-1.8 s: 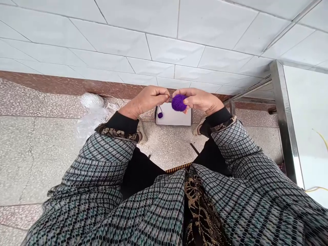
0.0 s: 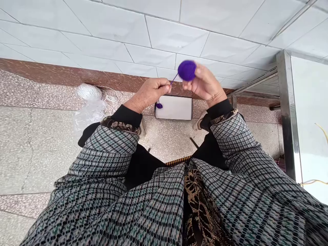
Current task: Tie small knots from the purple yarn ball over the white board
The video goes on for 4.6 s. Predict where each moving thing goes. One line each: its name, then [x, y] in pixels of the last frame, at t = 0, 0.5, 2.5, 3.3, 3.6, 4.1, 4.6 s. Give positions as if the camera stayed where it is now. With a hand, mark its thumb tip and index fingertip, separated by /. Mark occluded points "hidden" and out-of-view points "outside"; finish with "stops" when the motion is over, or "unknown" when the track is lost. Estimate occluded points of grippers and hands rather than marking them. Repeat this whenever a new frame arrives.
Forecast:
large purple yarn ball: [187, 70] [184, 79] [185, 75] [177, 93] [179, 103] [177, 100] [183, 87]
small purple yarn ball: [159, 106] [161, 100] [162, 101] [183, 114] [185, 121] stops
left hand: [170, 89]/[168, 95] [168, 87]/[167, 93] [168, 92]/[165, 98] [175, 113]/[168, 117] [169, 104]/[164, 109] [174, 117]/[169, 121] [174, 114]/[170, 118]
right hand: [186, 67]/[182, 67] [178, 79]/[177, 74] [184, 75]/[182, 71] [173, 96]/[177, 89] [176, 109]/[175, 97] [176, 104]/[176, 97] [178, 88]/[185, 84]

